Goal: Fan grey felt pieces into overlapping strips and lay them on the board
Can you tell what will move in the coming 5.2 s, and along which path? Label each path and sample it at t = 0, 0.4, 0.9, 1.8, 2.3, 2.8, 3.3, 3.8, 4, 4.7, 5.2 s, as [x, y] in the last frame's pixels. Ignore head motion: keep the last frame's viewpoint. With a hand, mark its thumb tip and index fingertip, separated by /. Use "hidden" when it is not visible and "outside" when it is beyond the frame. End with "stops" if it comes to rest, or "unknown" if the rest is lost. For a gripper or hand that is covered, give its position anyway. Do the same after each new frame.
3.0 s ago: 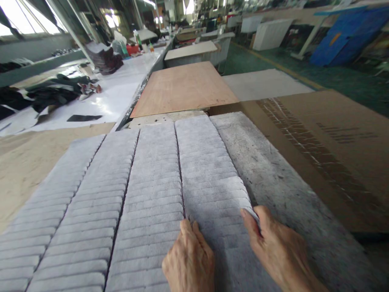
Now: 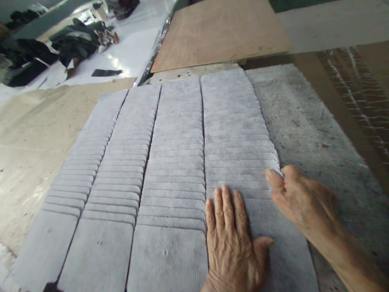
fanned strip of grey felt pieces: [255, 219] [251, 203] [253, 203] [245, 217] [245, 217] [245, 217] [252, 220] [252, 219] [252, 219] [249, 219] [252, 222]
left hand: [265, 236]/[239, 196] [277, 236]/[240, 192] [265, 228]/[239, 194] [239, 236]/[224, 203] unknown
right hand: [270, 171]/[282, 180] [274, 169]/[282, 184] [274, 171]/[280, 183] [248, 217]/[250, 184] [215, 206]/[213, 178] [273, 200]/[275, 184] [272, 199]/[293, 208] [283, 199]/[299, 218] [281, 199]/[295, 216] [269, 214]/[270, 191] [270, 202]/[289, 212]

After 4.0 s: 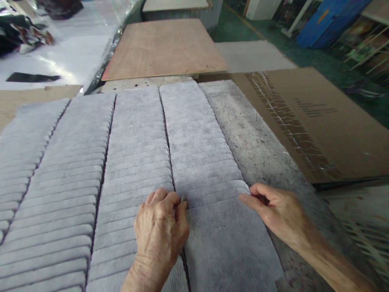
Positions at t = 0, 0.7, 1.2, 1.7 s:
left hand: [178, 201]/[179, 210] [206, 234]/[197, 204] [187, 215]/[182, 209] [185, 211]/[182, 215]
right hand: [242, 193]/[254, 205] [235, 211]/[233, 188] [234, 199]/[249, 203] [240, 196]/[260, 211]

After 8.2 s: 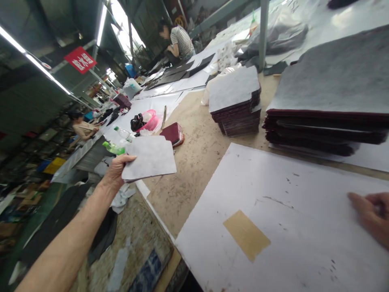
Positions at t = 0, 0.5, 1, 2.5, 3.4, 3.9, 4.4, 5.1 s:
small stack of grey and maroon felt pieces: [150, 157] [167, 193] [221, 252] hidden hidden hidden outside outside
left hand: [142, 153]/[141, 153] [161, 185]/[160, 186] [208, 237]/[218, 224] unknown

